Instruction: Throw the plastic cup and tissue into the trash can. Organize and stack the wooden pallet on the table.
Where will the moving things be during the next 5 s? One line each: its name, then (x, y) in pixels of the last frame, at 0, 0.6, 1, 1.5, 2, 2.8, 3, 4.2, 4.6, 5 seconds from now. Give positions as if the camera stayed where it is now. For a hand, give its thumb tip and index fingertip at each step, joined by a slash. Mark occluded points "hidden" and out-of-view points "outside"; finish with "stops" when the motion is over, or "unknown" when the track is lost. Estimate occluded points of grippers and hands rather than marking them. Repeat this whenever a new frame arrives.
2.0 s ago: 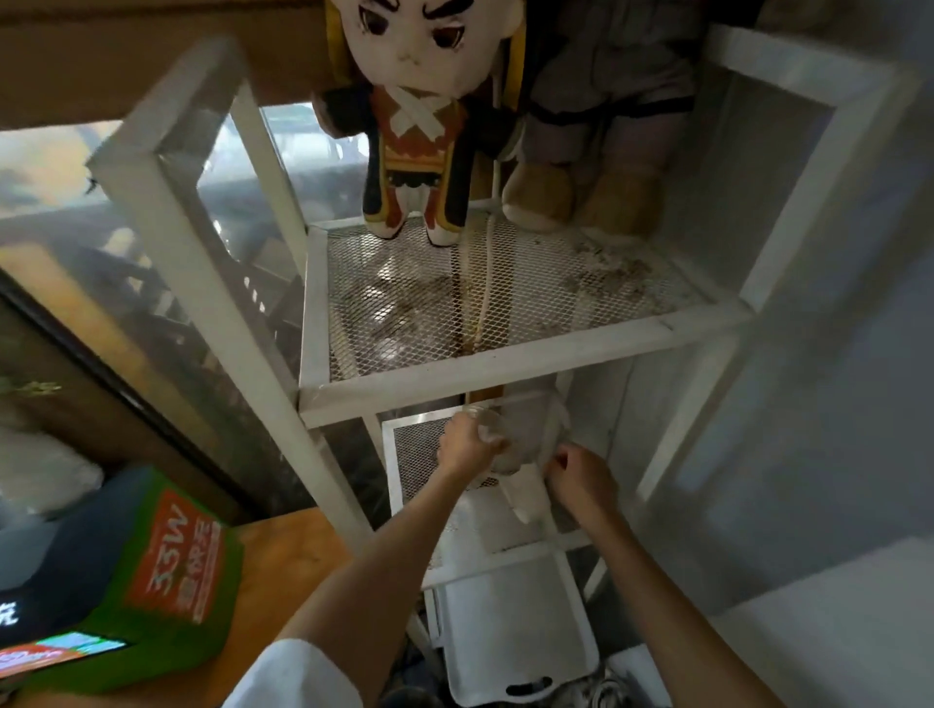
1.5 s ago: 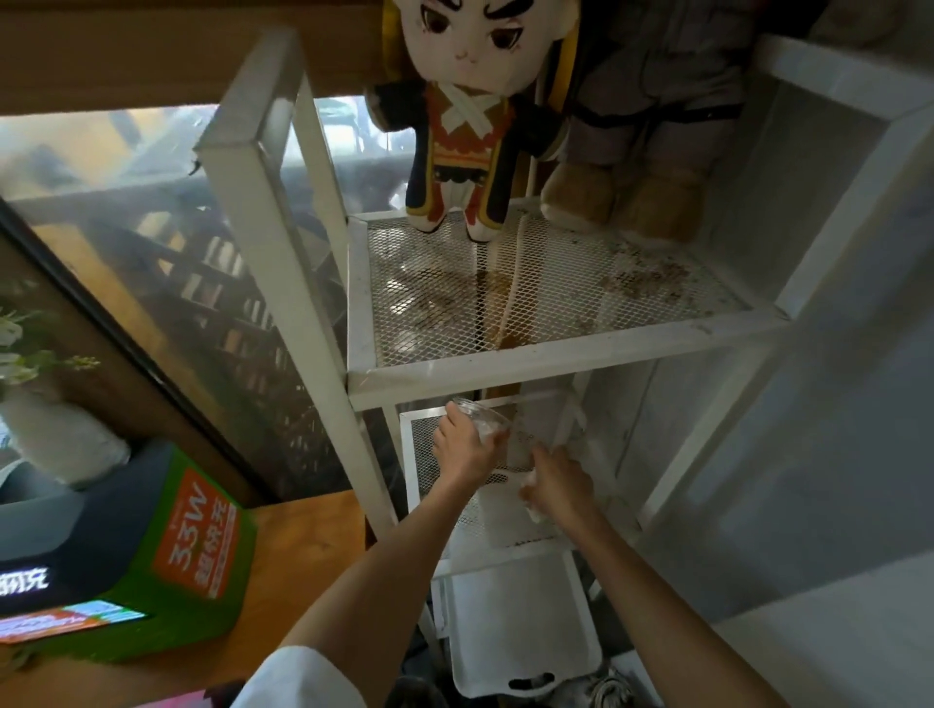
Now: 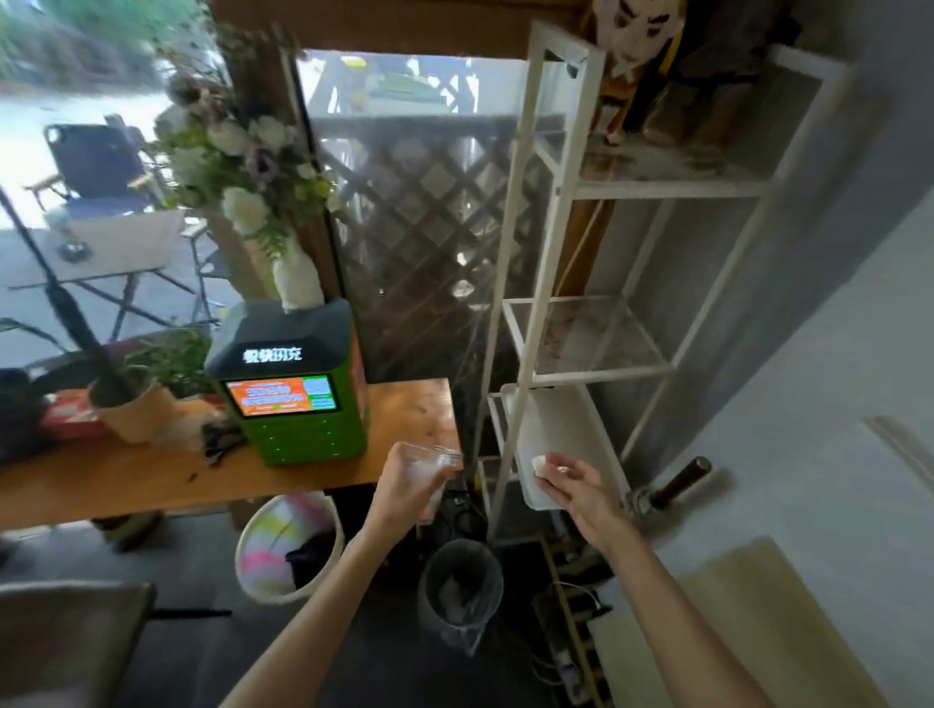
clear plastic cup: (426, 474) (406, 540) (442, 592) (454, 593) (455, 583) hidden hidden hidden hidden hidden
crumpled white tissue: (541, 466) (489, 544) (484, 586) (470, 583) hidden hidden hidden hidden hidden hidden
left hand: (456, 468)/(429, 458) (426, 544)/(405, 520) (455, 578)/(431, 587) (455, 576)/(457, 592) (452, 579)/(452, 587) (372, 580)/(354, 580) (324, 606)/(301, 615) unknown
right hand: (545, 471)/(548, 461) (489, 544)/(491, 540) (484, 590)/(485, 586) (470, 582)/(472, 579) (464, 581)/(462, 582) (439, 553)/(446, 523) (416, 548)/(418, 510) unknown

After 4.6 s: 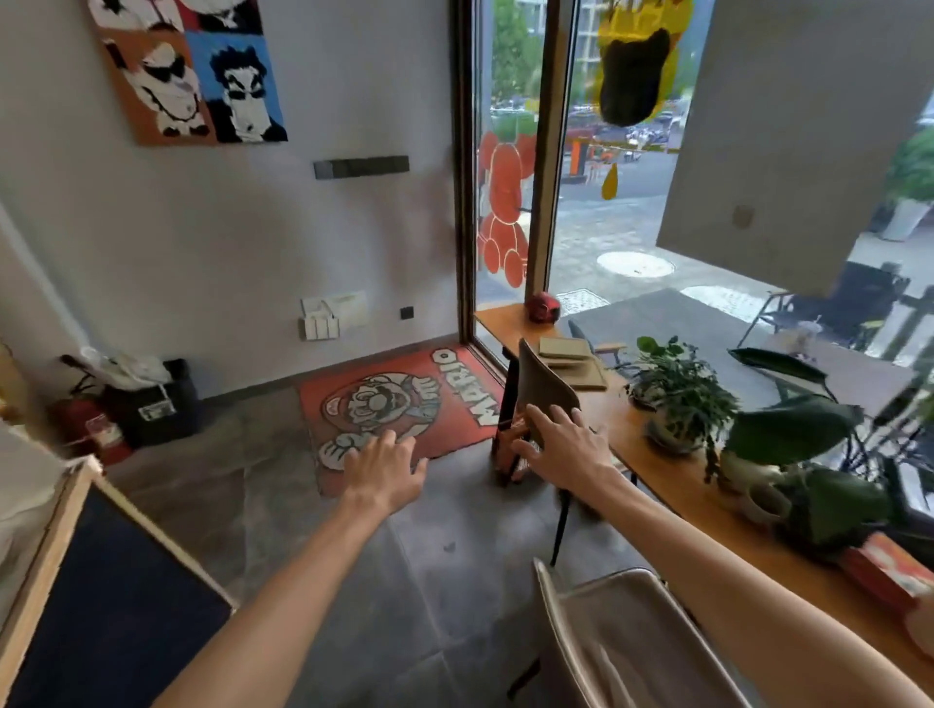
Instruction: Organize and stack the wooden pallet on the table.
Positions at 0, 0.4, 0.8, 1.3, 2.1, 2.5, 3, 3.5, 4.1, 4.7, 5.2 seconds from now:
square wooden tray: (565, 347) (565, 347) (565, 347) (565, 347) (565, 347) (562, 344) (555, 338) (515, 330) stops
square wooden tray: hidden hidden hidden (552, 361) (552, 361) (552, 361) (552, 361) (552, 361) (552, 361) (556, 357) (520, 328)
left hand: (426, 458)/(409, 447) (375, 364)/(368, 361) (426, 311)/(422, 314) (480, 289)/(481, 293) (535, 302)/(530, 308) (551, 329)/(540, 330) (545, 326)/(538, 331) (509, 320)/(510, 320) (527, 322)/(535, 323) (547, 341)/(556, 346) (510, 316)/(512, 318)
right hand: (512, 442)/(527, 402) (452, 361)/(471, 344) (478, 320)/(499, 310) (526, 309)/(542, 315) (575, 318)/(581, 331) (582, 341)/(593, 351) (574, 336)/(577, 339) (518, 336)/(517, 339) (547, 335)/(550, 339) (559, 366)/(567, 374) (530, 337)/(537, 341)

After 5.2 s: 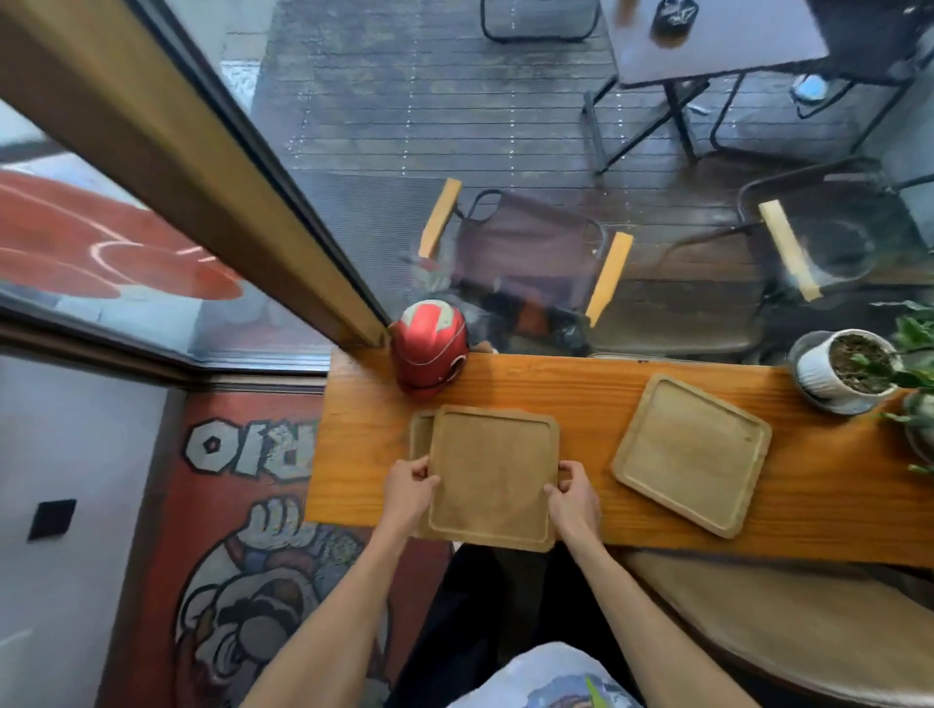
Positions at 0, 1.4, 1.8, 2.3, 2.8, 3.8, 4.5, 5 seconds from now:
square wooden tray: (420, 445) hidden hidden hidden hidden hidden (565, 456) (566, 465)
square wooden tray: (493, 477) (511, 471) (511, 471) (511, 471) hidden hidden (562, 468) (563, 478)
square wooden tray: (692, 455) (692, 455) (694, 455) (615, 429) (509, 465) (520, 486) (557, 481) (557, 491)
left hand: (436, 476)/(428, 459) (533, 456)/(523, 417) (662, 433)/(647, 414) (570, 416)/(548, 394) (463, 483)/(444, 456) (494, 483)/(461, 474) (507, 473)/(507, 450) (521, 507)/(501, 430)
right hand: (549, 483)/(559, 467) (670, 452)/(672, 444) (752, 468)/(768, 468) (674, 439)/(685, 416) (552, 465)/(572, 437) (567, 491)/(579, 483) (612, 496)/(615, 458) (597, 513)/(637, 449)

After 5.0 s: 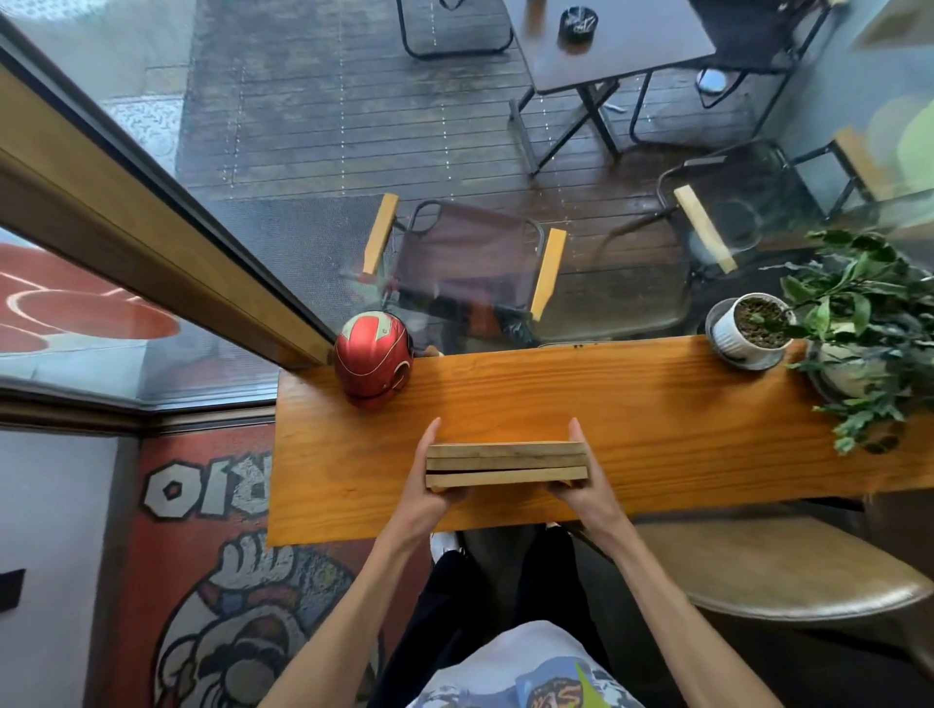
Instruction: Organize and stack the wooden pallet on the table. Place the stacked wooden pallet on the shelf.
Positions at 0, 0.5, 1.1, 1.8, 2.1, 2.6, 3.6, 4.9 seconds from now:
square wooden tray: (506, 450) (511, 455) (507, 457) (507, 452) (502, 406) hidden hidden hidden
square wooden tray: (506, 463) (511, 470) (507, 472) (508, 466) (504, 420) hidden hidden hidden
square wooden tray: (506, 477) (512, 484) (507, 486) (508, 479) (507, 442) (504, 471) (836, 650) hidden
left hand: (471, 496)/(445, 427) (465, 494)/(456, 444) (460, 496)/(450, 449) (452, 485)/(452, 437) (459, 461)/(449, 420) (453, 453)/(447, 458) (770, 536)/(782, 563) unknown
right hand: (541, 490)/(573, 426) (539, 492)/(569, 427) (547, 496)/(565, 435) (553, 485)/(565, 433) (552, 456)/(554, 426) (551, 430)/(551, 454) outside/(880, 666) unknown

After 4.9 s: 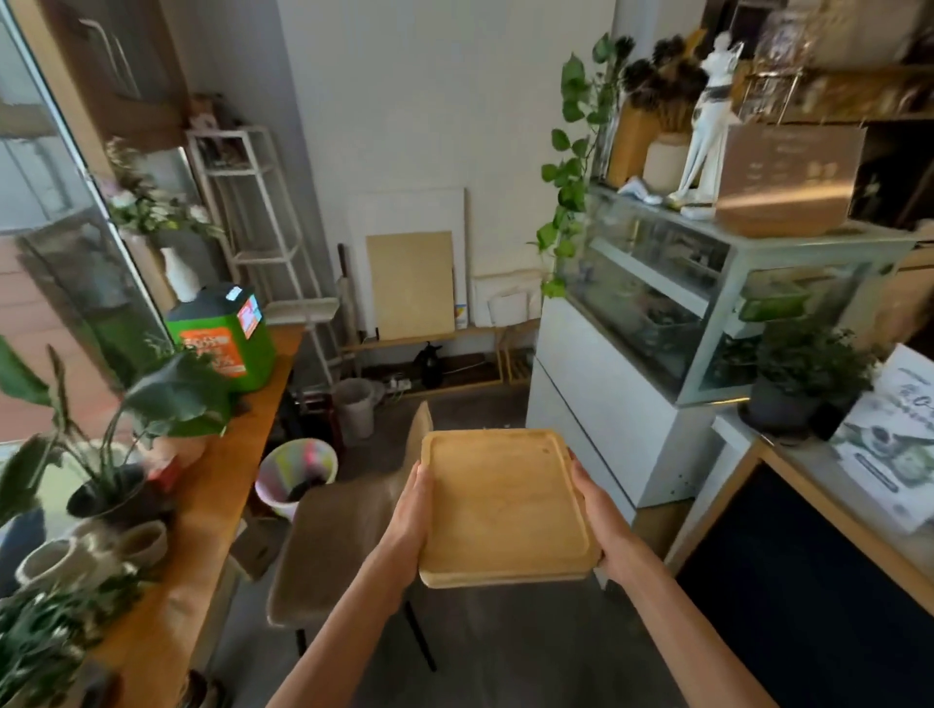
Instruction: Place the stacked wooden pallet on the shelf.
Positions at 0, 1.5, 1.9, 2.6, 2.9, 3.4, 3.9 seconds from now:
square wooden tray: (504, 502) (448, 254) (414, 243) (349, 228) (325, 229) (282, 234) (273, 242)
left hand: (431, 454)/(442, 467) (429, 238)/(418, 243) (400, 233)/(386, 241) (334, 222)/(322, 233) (311, 223)/(298, 236) (273, 230)/(267, 237) (268, 239)/(260, 248)
right hand: (574, 459)/(543, 470) (465, 236)/(464, 240) (421, 227)/(423, 231) (350, 213)/(349, 217) (323, 215)/(323, 220) (279, 224)/(280, 229) (269, 230)/(273, 237)

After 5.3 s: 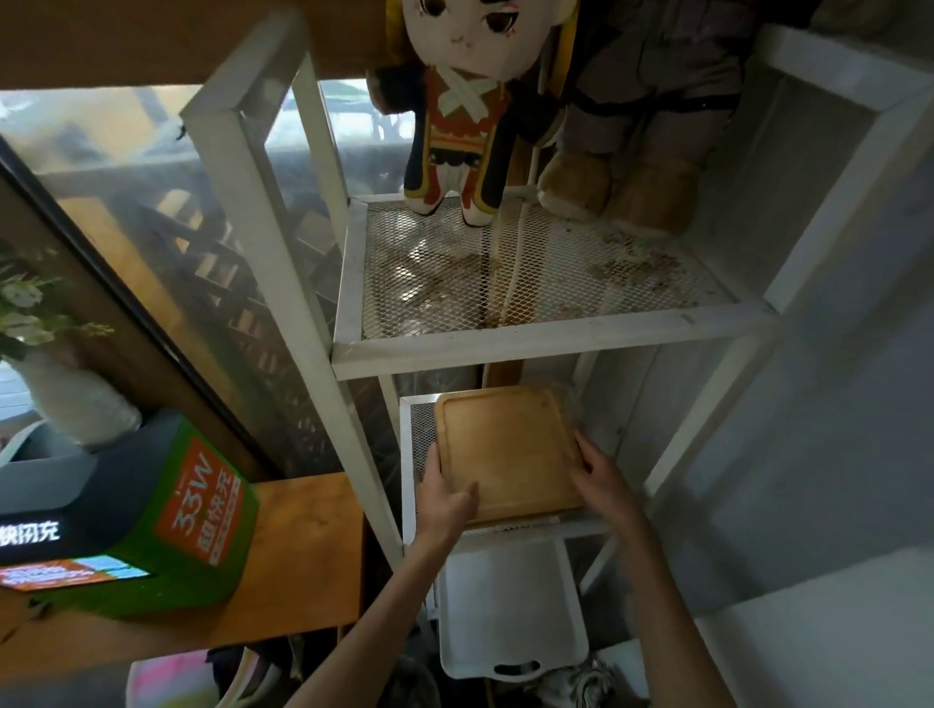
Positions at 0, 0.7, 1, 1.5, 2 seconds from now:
left hand: (481, 483)/(446, 436) (500, 514)/(448, 438) (468, 483)/(466, 460) unknown
right hand: (557, 453)/(570, 423) (542, 522)/(566, 426) (544, 525)/(566, 423) (536, 503)/(560, 420) (543, 503)/(567, 426)

